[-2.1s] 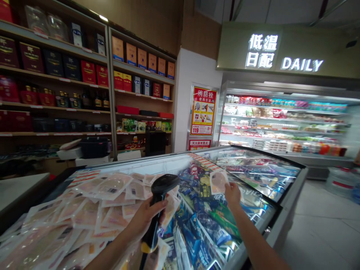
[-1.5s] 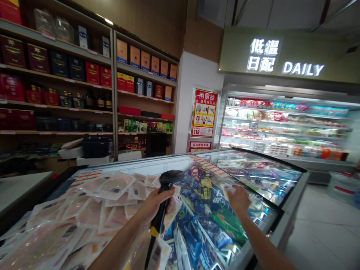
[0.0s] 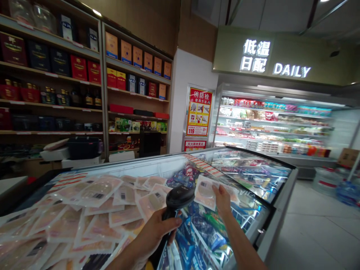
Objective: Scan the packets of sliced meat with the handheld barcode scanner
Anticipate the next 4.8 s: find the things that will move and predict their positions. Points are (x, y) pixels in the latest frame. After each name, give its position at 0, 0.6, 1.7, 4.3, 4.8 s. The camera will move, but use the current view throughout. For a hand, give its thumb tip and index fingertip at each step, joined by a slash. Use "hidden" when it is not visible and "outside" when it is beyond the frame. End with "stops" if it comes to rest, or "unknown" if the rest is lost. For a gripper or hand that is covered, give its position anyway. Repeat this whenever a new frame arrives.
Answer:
black and yellow barcode scanner: (173, 211) (171, 207) (149, 189) (180, 203) (161, 193)
sliced meat packet: (207, 192) (209, 191) (224, 189) hidden hidden
left hand: (182, 218)/(181, 218) (180, 212)/(178, 215) (159, 187)/(159, 187) (188, 209)/(185, 211) (169, 192)/(168, 197)
right hand: (214, 186)/(212, 184) (217, 184)/(214, 183) (204, 197)/(203, 191) unknown

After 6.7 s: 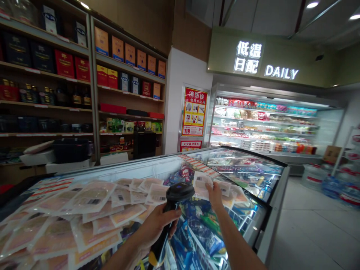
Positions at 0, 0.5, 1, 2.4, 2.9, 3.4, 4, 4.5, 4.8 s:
black and yellow barcode scanner: (173, 205) (172, 208) (169, 209) hidden (152, 190) (144, 186) (164, 204) (164, 204) (143, 191)
sliced meat packet: (202, 185) (199, 187) (201, 189) (221, 189) (221, 189) (221, 189) (221, 189) (221, 189) hidden
sliced meat packet: (157, 194) (157, 194) (157, 194) (157, 194) (157, 194) (160, 195) (197, 178) (198, 176) (213, 183)
left hand: (183, 211)/(178, 218) (177, 214)/(179, 212) (173, 218)/(176, 216) unknown

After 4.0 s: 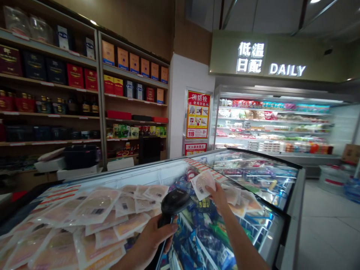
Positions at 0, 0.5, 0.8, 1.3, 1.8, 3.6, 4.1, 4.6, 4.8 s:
black and yellow barcode scanner: (169, 214) (169, 215) (147, 199) (143, 191) (145, 198) (173, 217) (168, 212) (184, 194) (201, 196)
sliced meat packet: (204, 184) (205, 182) (221, 188) (225, 191) (225, 191) (225, 191) hidden hidden hidden
sliced meat packet: (157, 192) (157, 192) (157, 192) (157, 192) (163, 191) hidden (226, 189) (232, 193) (232, 193)
left hand: (178, 225)/(178, 225) (178, 224)/(175, 227) (157, 198)/(156, 203) (151, 197)/(147, 201) (154, 201)/(156, 203) (181, 228)/(176, 233) (178, 222)/(172, 229) (194, 207)/(186, 192) (204, 208)/(195, 186)
right hand: (207, 186)/(208, 182) (210, 184)/(218, 173) (224, 186)/(228, 175) (189, 185)/(191, 178) (162, 200)/(169, 183) unknown

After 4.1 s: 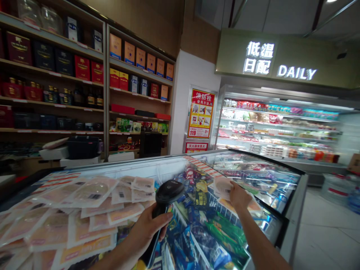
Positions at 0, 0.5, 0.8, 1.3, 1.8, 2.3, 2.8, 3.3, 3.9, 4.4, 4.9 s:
black and yellow barcode scanner: (164, 202) (181, 187) (198, 191) (204, 192) (202, 199) (215, 194) (237, 191) (247, 197) (239, 198) (231, 199) (214, 207)
sliced meat packet: (143, 184) (143, 184) (143, 184) (146, 183) (156, 179) (167, 173) (183, 184) (190, 186) (201, 190) stops
sliced meat packet: hidden hidden hidden hidden hidden hidden (147, 194) (147, 194) (147, 194) (155, 194) (164, 184)
left hand: (173, 213)/(166, 219) (190, 200)/(183, 185) (200, 202)/(193, 181) (147, 186)/(139, 179) unknown
right hand: (234, 187)/(232, 183) (197, 187)/(190, 188) (197, 189)/(194, 188) (202, 188)/(199, 196) (200, 192)/(194, 198) (212, 187)/(208, 192) (235, 184)/(232, 186) (245, 190)/(242, 194) (237, 192)/(233, 193) (230, 192)/(225, 194) (213, 201)/(209, 207)

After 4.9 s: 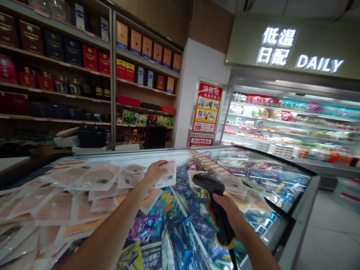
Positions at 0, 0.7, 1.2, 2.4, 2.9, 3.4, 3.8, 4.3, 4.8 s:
black and yellow barcode scanner: (215, 200) (213, 201) (200, 197) (225, 190) (225, 192) (219, 195) (216, 195) (200, 202) (213, 195)
sliced meat packet: (165, 174) (168, 172) (164, 171) (187, 185) (188, 177) (185, 177) stops
sliced meat packet: (132, 178) (132, 178) (132, 178) (132, 178) (132, 178) (146, 176) (158, 174) (158, 168) (170, 177)
left hand: (166, 171)/(168, 162) (168, 169)/(168, 160) (163, 167)/(163, 159) (191, 207)/(195, 192) (178, 191)/(180, 177) unknown
right hand: (214, 194)/(210, 200) (212, 194)/(209, 200) (198, 188)/(196, 197) (222, 182)/(220, 186) (222, 183)/(220, 188) (218, 186)/(213, 190) (216, 187)/(209, 188) (200, 192)/(196, 200) (212, 186)/(207, 190)

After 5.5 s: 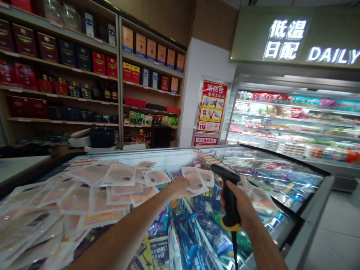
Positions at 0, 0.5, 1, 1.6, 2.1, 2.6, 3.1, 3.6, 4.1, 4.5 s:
black and yellow barcode scanner: (228, 190) (211, 197) (202, 203) (197, 198) (207, 187) (215, 179) (220, 178) (211, 181) (206, 185) (208, 184)
sliced meat packet: (195, 183) (201, 179) (201, 179) (201, 179) (201, 179) (201, 179) (201, 179) hidden hidden hidden
sliced meat packet: (157, 178) (155, 178) (162, 173) (163, 165) (170, 172) (180, 175) (194, 176) stops
sliced meat packet: hidden hidden hidden hidden hidden hidden hidden outside (155, 229) (170, 168)
left hand: (194, 195)/(188, 184) (166, 177)/(165, 166) (162, 174)/(160, 173) (162, 167)/(161, 164) (166, 172)/(166, 168) (178, 185)/(176, 172) (193, 185)/(190, 176) (133, 240)/(146, 200) (149, 212)/(150, 213) (170, 178)/(167, 169)
right hand: (227, 182)/(222, 185) (208, 189)/(206, 199) (202, 193)/(196, 201) (195, 189)/(191, 197) (204, 178)/(202, 185) (213, 171)/(211, 175) (218, 171)/(216, 176) (208, 175)/(207, 182) (204, 179)/(201, 182) (205, 180)/(202, 183)

